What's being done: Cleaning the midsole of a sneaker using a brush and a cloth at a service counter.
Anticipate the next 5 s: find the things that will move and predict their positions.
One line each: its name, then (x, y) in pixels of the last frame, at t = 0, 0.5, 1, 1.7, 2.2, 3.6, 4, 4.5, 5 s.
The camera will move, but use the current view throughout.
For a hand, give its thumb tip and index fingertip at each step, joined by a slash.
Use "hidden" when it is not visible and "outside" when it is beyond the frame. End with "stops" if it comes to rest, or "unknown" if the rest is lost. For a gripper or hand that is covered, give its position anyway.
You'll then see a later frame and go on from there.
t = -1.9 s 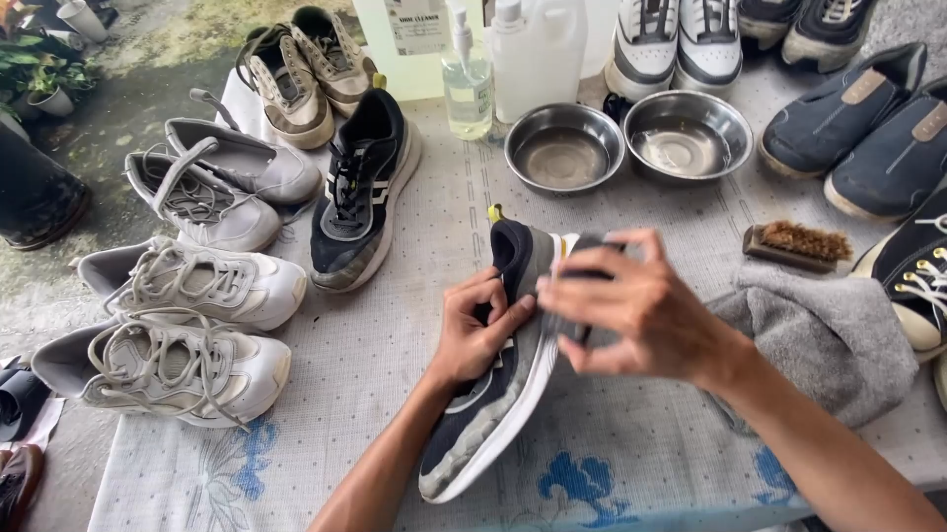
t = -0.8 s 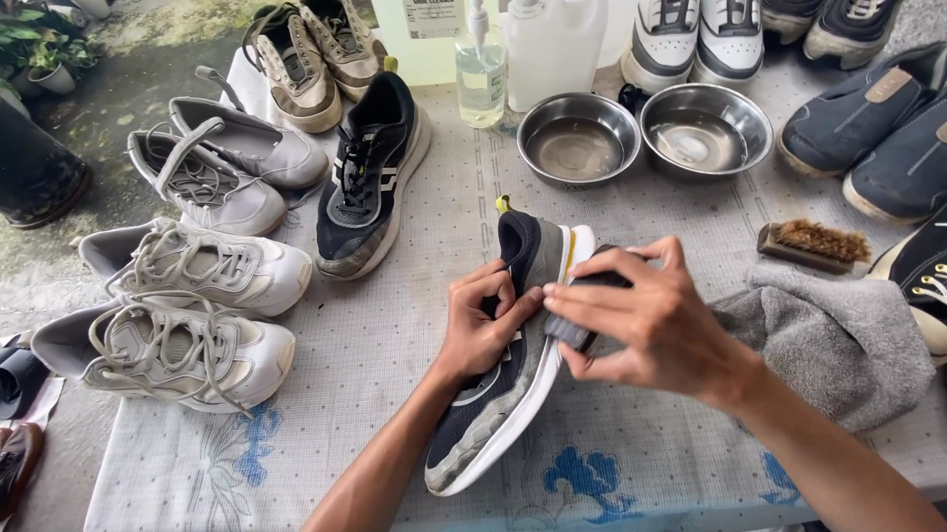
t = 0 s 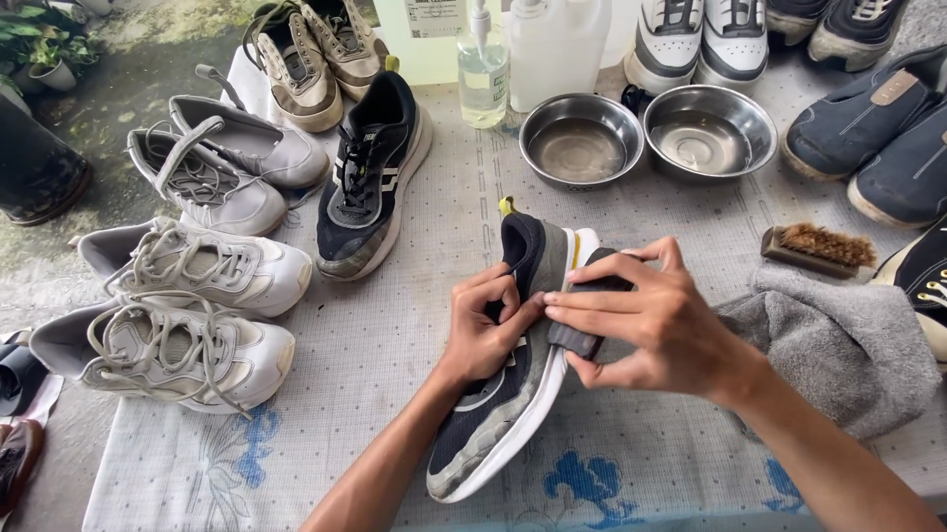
black and gray sneaker without laces: (511, 359) (508, 355) (510, 353) (489, 339) (487, 341) (483, 335) (487, 335) (503, 336) (556, 352)
small black scrub brush: (589, 306) (592, 311) (654, 227) (615, 113) (557, 137) (580, 142) stops
gray cleaning cloth: (840, 347) (840, 347) (840, 347) (840, 347) (840, 347) (702, 285) (742, 283) (742, 240) (779, 255)
left hand: (541, 291)/(499, 324) (540, 290)/(498, 322) (531, 285)/(488, 317) (489, 258)/(461, 297) (487, 258)/(457, 298) (486, 257)/(490, 219) (495, 265)/(489, 202) (517, 276)/(505, 189) (574, 330)/(579, 211)
right hand: (567, 347)/(547, 316) (565, 364)/(546, 330) (706, 232)/(652, 179) (592, 130)/(610, 96) (539, 159)/(556, 122) (740, 268)/(699, 224) (646, 379)/(628, 298) (733, 209)/(730, 177) (658, 194)/(590, 179)

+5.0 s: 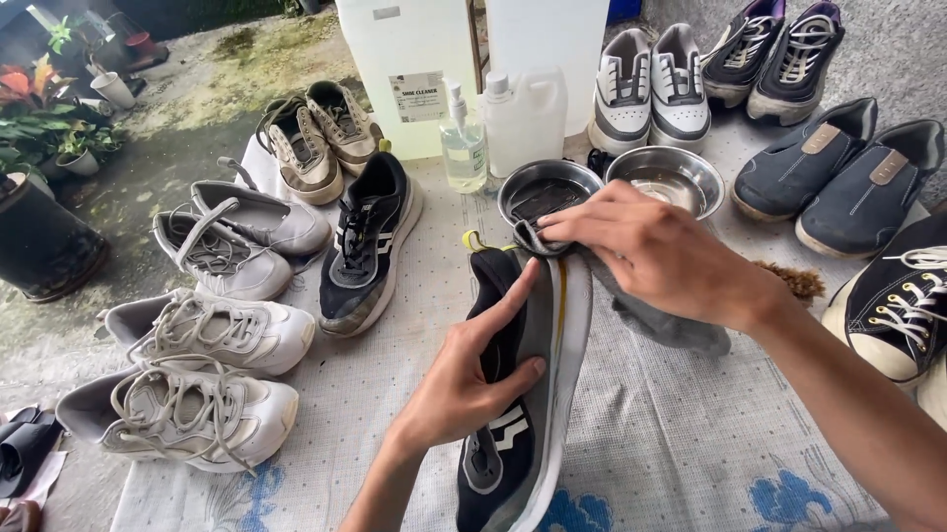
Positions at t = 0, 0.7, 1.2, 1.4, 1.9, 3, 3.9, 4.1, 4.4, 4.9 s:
black and gray sneaker without laces: (524, 384) (507, 385) (498, 386) (496, 380) (515, 395) (509, 386) (465, 301) (445, 309) (445, 317) (467, 305)
gray cleaning cloth: (644, 288) (606, 331) (599, 353) (592, 389) (622, 351) (610, 347) (656, 358) (593, 347) (602, 338) (612, 356)
left hand: (538, 364)/(534, 262) (518, 342)/(499, 248) (515, 362)/(492, 265) (505, 372)/(479, 276) (523, 423)/(501, 328) (527, 417)/(505, 333) (505, 379)/(504, 402) (498, 355)/(510, 378) (524, 364)/(496, 388) (514, 370)/(570, 361)
right hand: (606, 244)/(546, 235) (569, 269)/(530, 259) (564, 354)/(528, 326) (616, 400)/(545, 366) (612, 251)/(530, 267) (584, 355)/(562, 304) (668, 270)/(601, 212) (538, 266)/(495, 230) (601, 246)/(506, 251) (619, 299)/(576, 268)

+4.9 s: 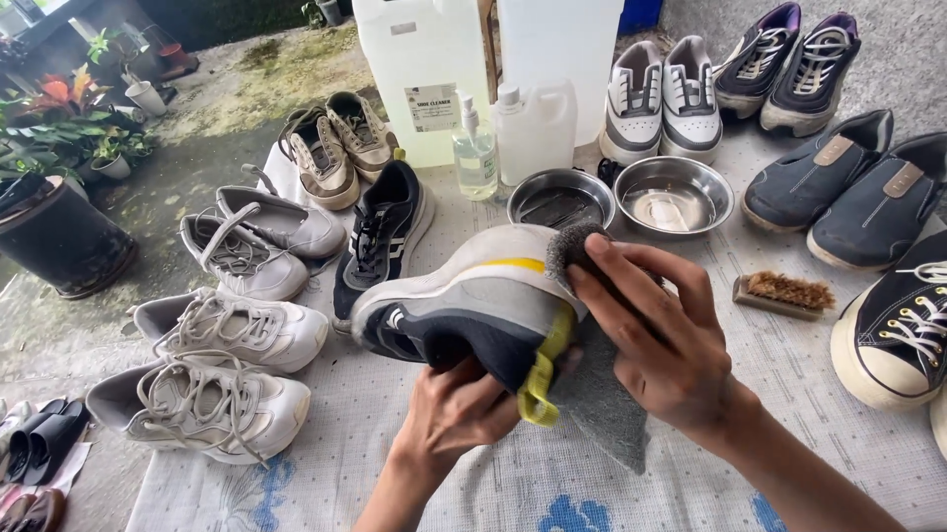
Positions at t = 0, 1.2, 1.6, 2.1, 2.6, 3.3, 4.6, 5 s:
black and gray sneaker without laces: (473, 307) (510, 323) (507, 295) (501, 294) (499, 337) (460, 316) (449, 317) (451, 323)
gray cleaning cloth: (601, 355) (611, 353) (589, 377) (619, 371) (594, 348) (573, 382) (547, 430) (558, 455)
left hand: (517, 371)/(571, 364) (585, 391)/(601, 401) (541, 376)/(485, 319) (526, 359)/(516, 332) (550, 426)/(529, 448) (478, 356)/(384, 281) (500, 391)/(418, 350) (510, 395)/(418, 361)
right hand: (617, 304)/(576, 273) (598, 394)/(604, 320) (587, 412)/(561, 342) (654, 338)/(649, 310) (620, 325)/(570, 289) (525, 431)/(515, 377) (541, 390)/(521, 346) (558, 422)/(537, 370)

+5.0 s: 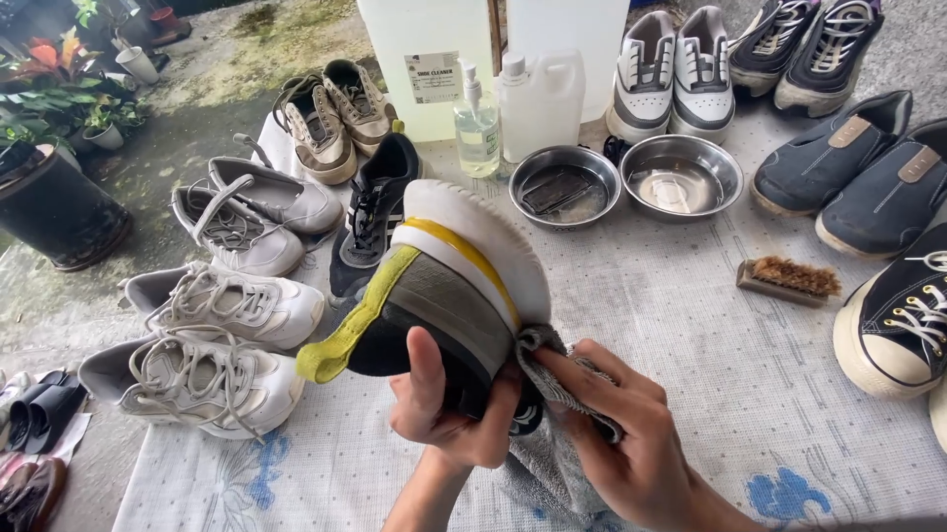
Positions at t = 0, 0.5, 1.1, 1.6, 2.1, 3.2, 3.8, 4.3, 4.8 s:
black and gray sneaker without laces: (448, 300) (463, 287) (481, 300) (462, 289) (421, 267) (441, 272) (416, 272) (454, 300) (442, 305)
gray cleaning cloth: (555, 436) (569, 404) (560, 404) (549, 436) (541, 446) (548, 442) (566, 424) (554, 388) (539, 401)
left hand: (507, 375)/(414, 338) (482, 294)/(384, 204) (497, 316)/(425, 205) (482, 304)/(386, 225) (440, 291)/(332, 227) (480, 304)/(393, 251) (403, 243)/(283, 180) (453, 239)/(360, 153) (437, 235)/(346, 168)
right hand: (555, 403)/(536, 350) (583, 364)/(557, 256) (526, 314)/(517, 250) (532, 358)/(512, 313) (541, 409)/(511, 382) (527, 347)/(519, 313) (566, 360)/(584, 304) (521, 294)/(478, 270) (545, 408)/(495, 339)

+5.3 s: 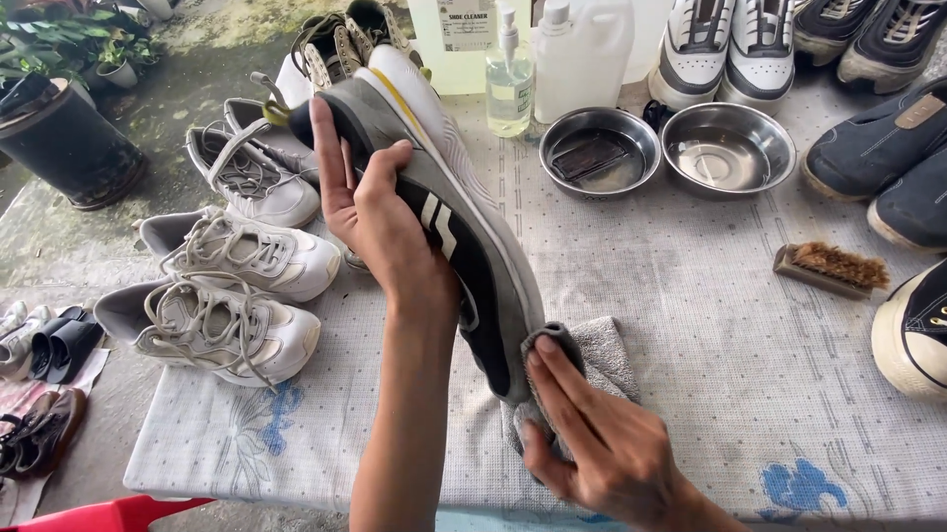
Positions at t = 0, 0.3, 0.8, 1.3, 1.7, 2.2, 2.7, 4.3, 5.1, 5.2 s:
black and gray sneaker without laces: (441, 229) (506, 237) (485, 234) (400, 213) (435, 228) (405, 219) (377, 222) (439, 221) (544, 310) (554, 307)
gray cleaning cloth: (570, 381) (558, 409) (560, 405) (582, 403) (579, 399) (594, 414) (591, 399) (788, 394) (783, 387) (783, 387)
left hand: (405, 149)/(317, 101) (483, 180)/(410, 103) (527, 226)/(524, 232) (477, 226)/(434, 187) (523, 267)/(480, 231) (525, 295)/(468, 301) (500, 307)/(435, 346) (505, 230)/(516, 223) (597, 276)/(614, 237) (578, 280)/(604, 229)
right hand: (527, 418)/(533, 367) (559, 403)/(592, 369) (549, 365)/(591, 334) (634, 380)/(632, 363) (583, 400)/(569, 297) (590, 406)/(585, 337) (573, 380)/(554, 324) (829, 351)/(840, 302) (576, 396)/(630, 319) (597, 395)/(634, 322)

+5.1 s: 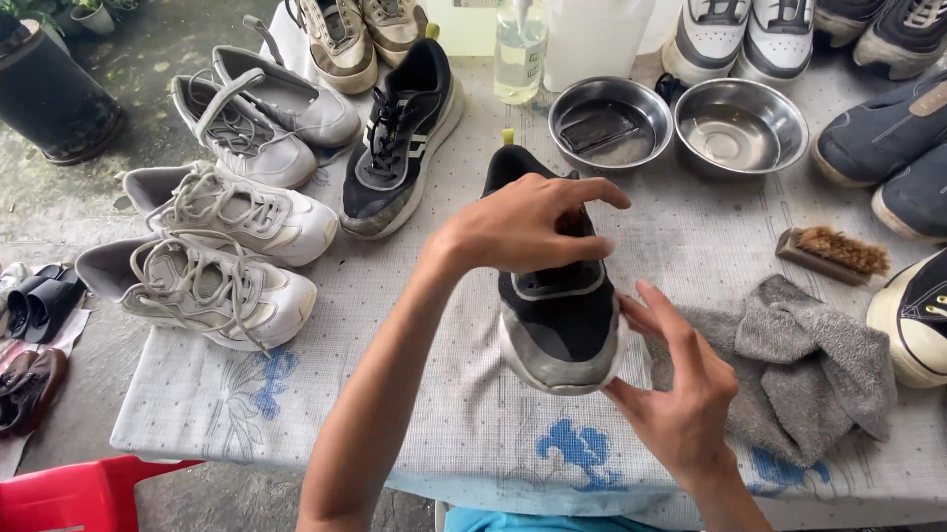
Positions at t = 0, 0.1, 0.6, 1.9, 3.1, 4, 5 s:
black and gray sneaker without laces: (552, 281) (561, 278) (636, 256) (457, 313) (472, 285) (536, 350) (573, 246)
left hand: (609, 247)/(626, 208) (588, 251)/(617, 200) (621, 243)/(646, 232) (405, 219)/(413, 203) (431, 236)/(431, 193) (530, 327)/(549, 298) (490, 223)/(475, 216)
right hand: (579, 368)/(640, 292) (601, 367)/(643, 295) (700, 318)/(710, 265) (543, 371)/(605, 298) (587, 285)/(593, 215) (603, 275)/(598, 285) (719, 193)/(644, 208)

